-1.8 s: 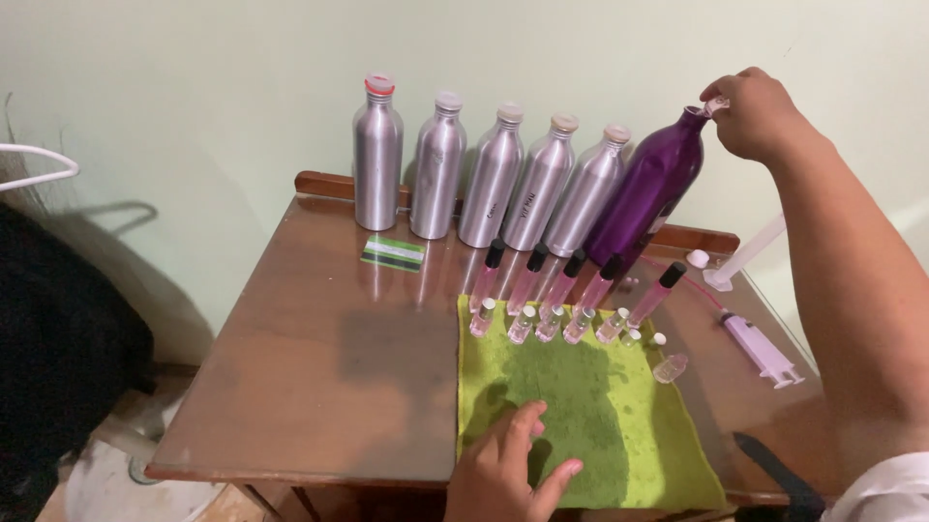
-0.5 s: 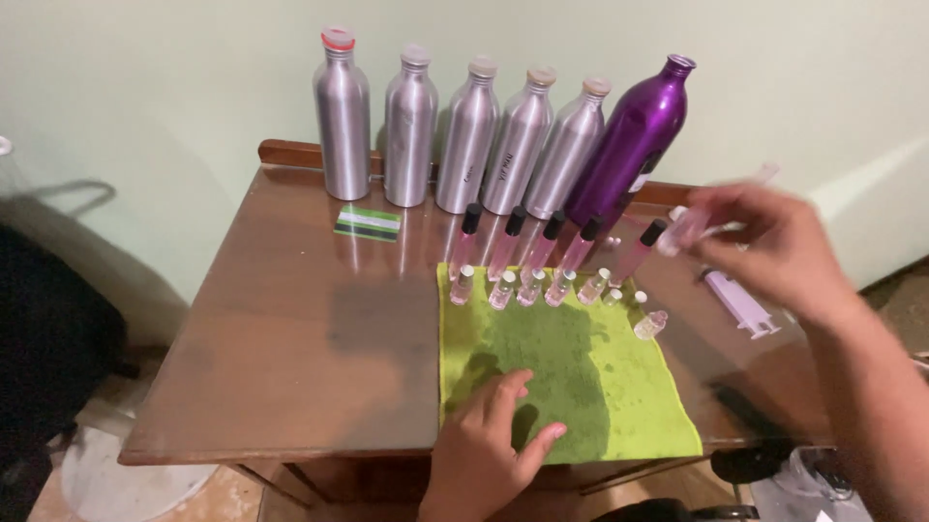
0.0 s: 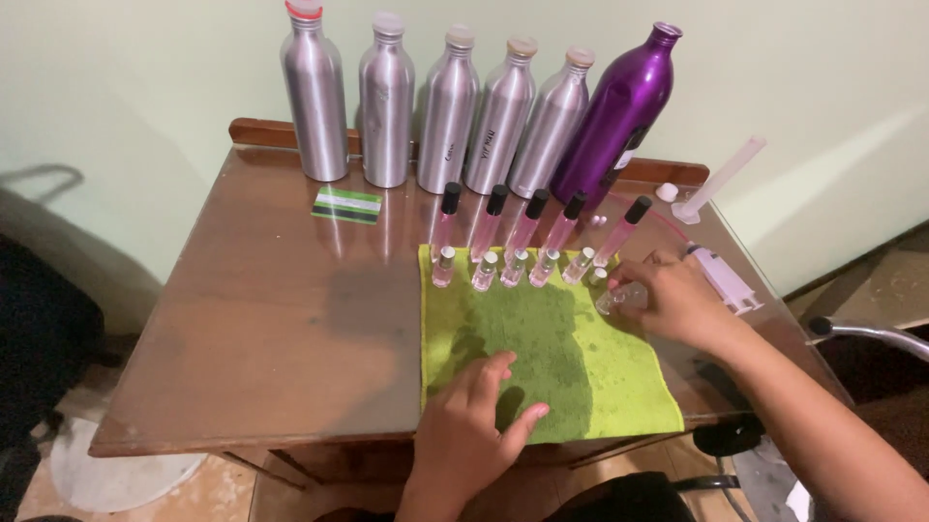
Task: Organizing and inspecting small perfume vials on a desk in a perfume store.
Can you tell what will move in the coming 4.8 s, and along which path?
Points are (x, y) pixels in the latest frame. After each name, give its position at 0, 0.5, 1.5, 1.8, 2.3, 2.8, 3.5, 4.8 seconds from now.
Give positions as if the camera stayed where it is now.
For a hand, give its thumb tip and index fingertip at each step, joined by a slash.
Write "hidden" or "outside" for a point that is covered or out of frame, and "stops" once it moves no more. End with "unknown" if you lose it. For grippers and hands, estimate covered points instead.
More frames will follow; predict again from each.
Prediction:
small clear glass vial: (578, 268) (578, 270) (493, 353) (491, 348) (497, 349) (493, 351) (487, 352) (501, 392)
silver vial cap: (585, 257) (556, 286) (501, 340) (495, 341) (509, 337) (602, 262) hidden (571, 274)
pale pink rollerball insert: hidden hidden hidden hidden hidden (507, 335) (498, 340) (516, 385)
left hand: (542, 409)/(511, 359) (543, 411)/(511, 361) (496, 355)/(482, 339) (495, 359)/(479, 337) (500, 364)/(484, 339) (494, 366)/(479, 338) (483, 367)/(473, 328) (514, 374)/(491, 393)
right hand: (613, 317)/(609, 293) (575, 266)/(587, 259) (497, 337)/(509, 345) (497, 333)/(509, 348) (511, 341)/(503, 334) (584, 268)/(583, 267) (577, 252)/(574, 263) (516, 384)/(513, 376)

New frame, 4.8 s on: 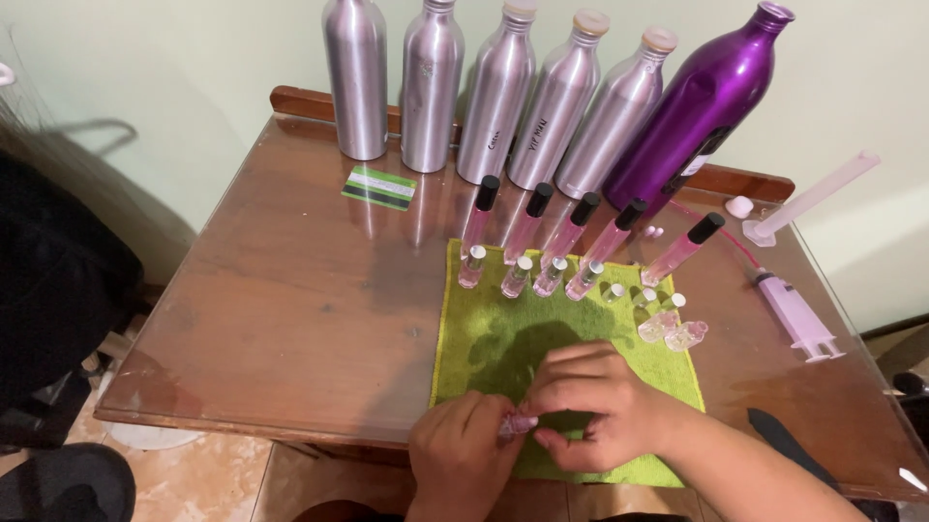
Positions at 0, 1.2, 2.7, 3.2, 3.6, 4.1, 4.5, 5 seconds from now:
small clear glass vial: (512, 428) (518, 419) (488, 390) (489, 392) (484, 401) (549, 433) outside outside
pale pink rollerball insert: (530, 422) (532, 399) hidden (666, 237) stops
left hand: (531, 407)/(502, 424) (546, 424)/(508, 410) (509, 402)/(501, 385) (511, 403)/(501, 385) (523, 410)/(521, 382) (560, 449)/(515, 405) (554, 429)/(518, 379) (555, 419)/(522, 372)
right hand: (529, 425)/(527, 417) (536, 379)/(546, 393) (664, 236)/(670, 229) (695, 241)/(694, 217) (874, 211)/(888, 210) (547, 438)/(544, 399) outside outside

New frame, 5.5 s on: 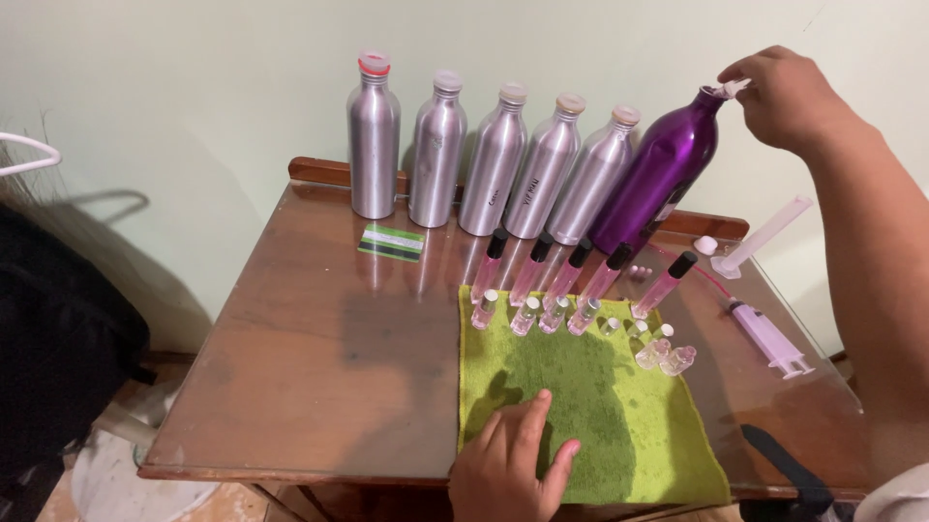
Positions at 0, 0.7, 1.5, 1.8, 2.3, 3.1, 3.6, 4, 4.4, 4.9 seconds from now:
small clear glass vial: (733, 88) (659, 310) (626, 346) stops
small clear glass vial: (582, 318) (582, 318) (582, 318) (590, 319) (551, 417) (553, 421) (549, 418) (549, 419) (549, 416) (533, 443)
silver vial cap: (591, 306) (591, 306) (591, 306) (583, 335) (567, 398) (574, 400) (597, 331) (600, 326) (587, 323) (587, 323)
pale pink rollerball insert: hidden hidden hidden hidden hidden hidden (567, 397) (566, 398) (566, 397) (547, 442)
left hand: (575, 439)/(543, 394) (575, 440)/(544, 397) (576, 444)/(548, 400) (575, 444)/(549, 401) (559, 431)/(536, 404) (562, 433)/(538, 410) (555, 433)/(533, 408) (554, 432)/(533, 406) (550, 431)/(531, 402) (530, 440)/(529, 410)
right hand: (750, 88)/(723, 81) (665, 328)/(658, 305) (604, 329)/(614, 305) (582, 321)/(596, 312) (567, 401)/(560, 408) (580, 405)/(567, 393) (603, 334)/(594, 322) (578, 333)/(581, 321) (599, 307)/(599, 307) (607, 387)/(602, 418)

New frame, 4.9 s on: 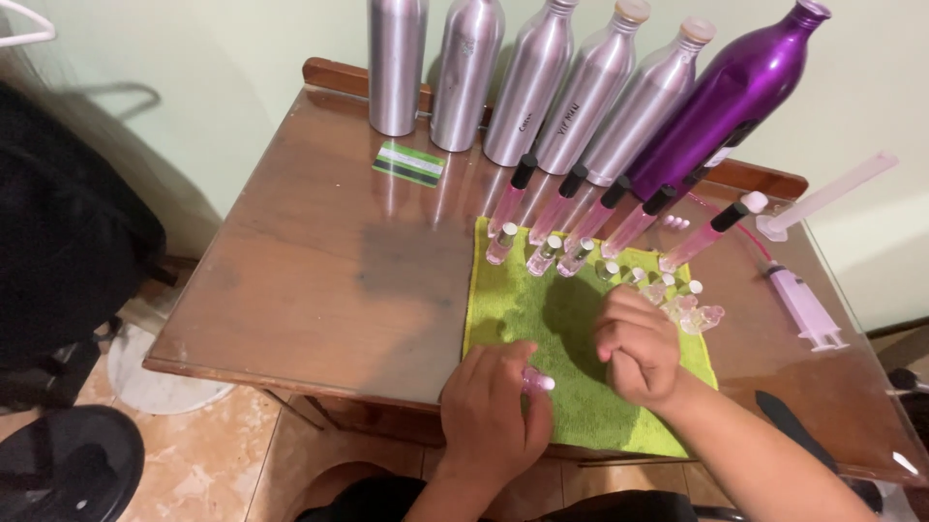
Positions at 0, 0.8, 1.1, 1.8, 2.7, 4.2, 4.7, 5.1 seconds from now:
small clear glass vial: (533, 381) (550, 387) (549, 379) (553, 362) stops
pale pink rollerball insert: (547, 383) (562, 384) (560, 374) (562, 355) (569, 348) hidden hidden hidden
left hand: (530, 378)/(533, 348) (558, 369)/(527, 392) (544, 369)/(526, 390) (561, 371)/(546, 356) (564, 368)/(548, 350) (579, 389)/(560, 376) stops
right hand: (619, 335)/(608, 366) (569, 385)/(558, 356) (566, 376)/(557, 372) (564, 357)/(573, 359) (571, 349)/(569, 344) (705, 194)/(708, 189) (666, 215)/(662, 217) (668, 218)/(663, 217)

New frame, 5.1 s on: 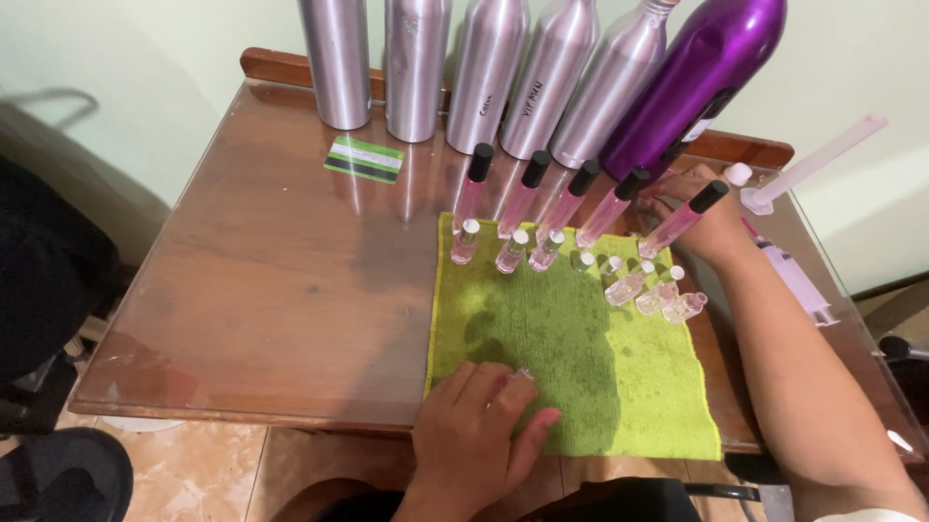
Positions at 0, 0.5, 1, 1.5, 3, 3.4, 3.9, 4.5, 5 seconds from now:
small clear glass vial: (523, 378) (517, 378) (526, 390) (891, 100) outside (694, 180) (601, 292) stops
small clear glass vial: (546, 254) (546, 254) (546, 254) (546, 254) (546, 254) (546, 254) (546, 254) (545, 258) (516, 377)
silver vial cap: (555, 241) (555, 241) (555, 241) (555, 241) (555, 241) (555, 241) (555, 241) (555, 242) (534, 354)
left hand: (551, 407)/(529, 387) (518, 407)/(517, 384) (538, 401)/(524, 360) (570, 433)/(529, 360) (568, 417)/(530, 342) (566, 422)/(531, 349) (567, 423)/(534, 353) (563, 425)/(530, 357) (527, 389)/(508, 368)
right hand: (647, 201)/(641, 200) (751, 162)/(732, 158) (584, 416)/(591, 365) (893, 108)/(928, 46) outside (698, 208)/(680, 187) (589, 317)/(580, 294) (540, 257)/(567, 240) (537, 365)/(529, 363)

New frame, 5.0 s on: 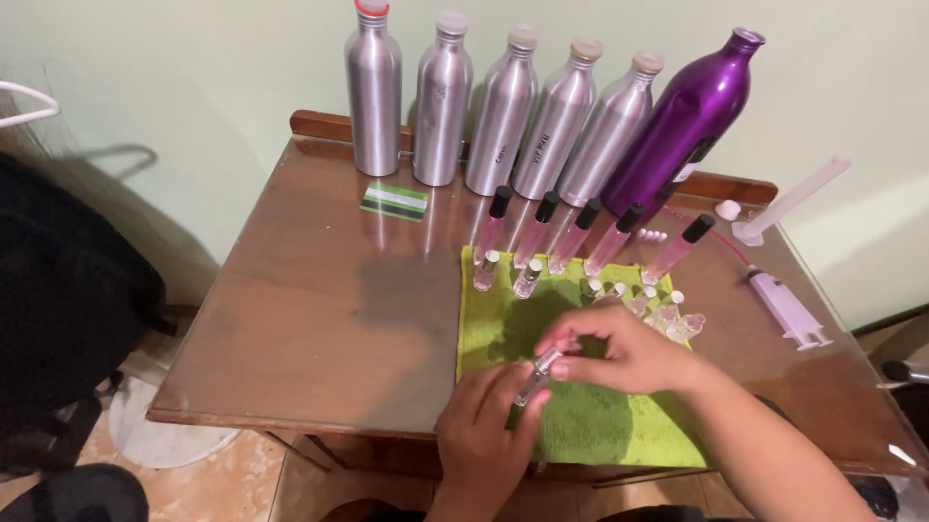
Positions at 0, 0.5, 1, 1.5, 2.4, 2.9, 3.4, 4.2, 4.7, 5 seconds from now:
small clear glass vial: (533, 383) (532, 374) (519, 373) (527, 376) (486, 384) (529, 405) (534, 395) (543, 404) (532, 388) (531, 385)
silver vial cap: (547, 361) (553, 359) (589, 286) (556, 288) hidden hidden hidden hidden hidden hidden
pale pink rollerball insert: hidden hidden (540, 353) (547, 357) (504, 379) (540, 398) (545, 389) (669, 253) (721, 196) hidden
left hand: (543, 388)/(526, 369) (536, 387)/(524, 359) (525, 388)/(512, 360) (535, 389)/(520, 362) (494, 399)/(494, 354) (545, 390)/(520, 412) (538, 381)/(520, 404) (568, 402)/(539, 400) (566, 406)/(536, 383) (565, 407)/(536, 384)
right hand: (551, 367)/(544, 366) (557, 371)/(544, 362) (596, 298)/(591, 283) (556, 300)/(549, 280) (557, 329)/(562, 346) (562, 394)/(555, 380) (548, 389)/(542, 378) (568, 356)/(568, 365) (725, 196)/(723, 191) (690, 237)/(682, 232)

